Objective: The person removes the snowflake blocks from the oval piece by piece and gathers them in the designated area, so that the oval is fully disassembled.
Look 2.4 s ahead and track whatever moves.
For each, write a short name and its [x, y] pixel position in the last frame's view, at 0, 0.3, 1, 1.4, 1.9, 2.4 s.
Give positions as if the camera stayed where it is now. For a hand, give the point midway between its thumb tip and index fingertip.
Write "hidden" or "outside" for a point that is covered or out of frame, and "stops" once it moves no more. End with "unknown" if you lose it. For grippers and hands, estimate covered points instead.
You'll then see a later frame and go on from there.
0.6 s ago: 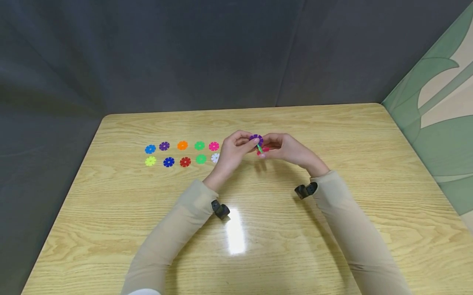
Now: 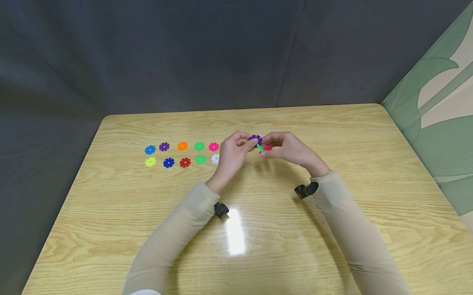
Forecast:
purple snowflake block: [255, 140] [255, 142] [257, 140] [258, 145] [249, 141] [238, 138]
green snowflake block: [260, 147] [261, 150] [263, 148] [263, 150] [267, 145] [272, 142]
left hand: [261, 139] [261, 141] [264, 140] [263, 144] [258, 139] [244, 137]
right hand: [265, 150] [266, 151] [267, 150] [268, 155] [270, 148] [277, 145]

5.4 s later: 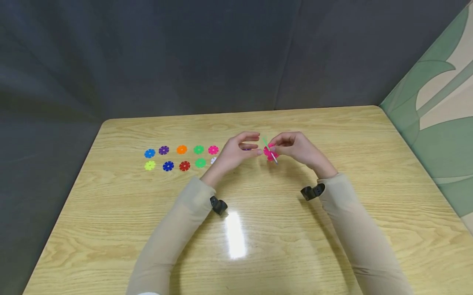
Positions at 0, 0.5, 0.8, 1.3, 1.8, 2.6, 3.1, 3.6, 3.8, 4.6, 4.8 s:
green snowflake block: [265, 142] [262, 145] [261, 144] [264, 146] [261, 143] [249, 143] [245, 149] [246, 152] [246, 153] [248, 160] [249, 161]
left hand: [267, 142] [270, 144] [270, 144] [273, 145] [269, 141] [258, 141] [254, 149] [254, 153] [253, 153] [254, 159] [255, 159]

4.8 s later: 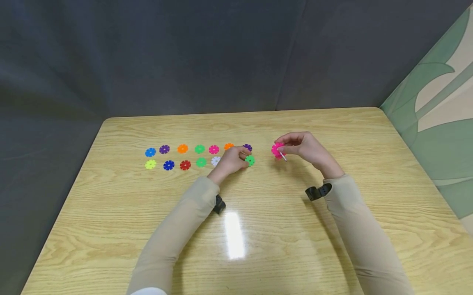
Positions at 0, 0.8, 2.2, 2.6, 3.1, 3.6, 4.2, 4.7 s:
pink snowflake block: [277, 149] [275, 147] [263, 150] [262, 147] stops
white snowflake block: [283, 156] [280, 155] [265, 156] stops
pink and blue snowflake block chain: [282, 157] [281, 157] [267, 159] [271, 155] [275, 153] [272, 154] [276, 156] [277, 158]
left hand: [256, 159] [254, 159] [268, 148] stops
right hand: [282, 147] [283, 146] [273, 149] [270, 153] [272, 155] [274, 151] stops

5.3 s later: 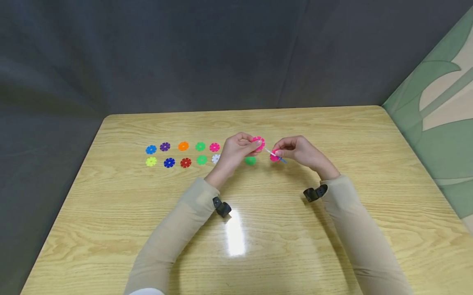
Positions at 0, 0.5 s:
pink snowflake block: [258, 144] [242, 144]
left hand: [263, 143] [246, 142]

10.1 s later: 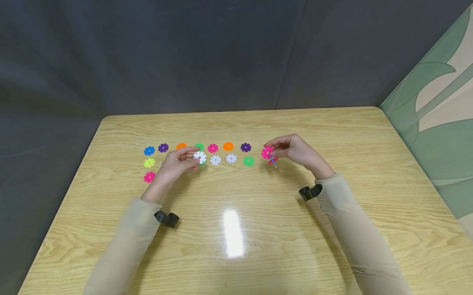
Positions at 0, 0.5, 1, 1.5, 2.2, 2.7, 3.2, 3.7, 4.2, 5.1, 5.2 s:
white snowflake block: [200, 157] [174, 165] [166, 173] [169, 178] stops
pink and blue snowflake block chain: [270, 156] [270, 156] [271, 156] [271, 156] [270, 156] [269, 157] [267, 159] [264, 161] [260, 163] [256, 158] [255, 157]
left hand: [204, 155] [178, 164] [171, 171] [173, 175] [174, 173] [195, 163] [228, 158] [253, 157] [261, 160] [255, 154] [255, 153]
right hand: [274, 151] [275, 151] [276, 151] [275, 151] [274, 151] [273, 151] [273, 153] [267, 154] stops

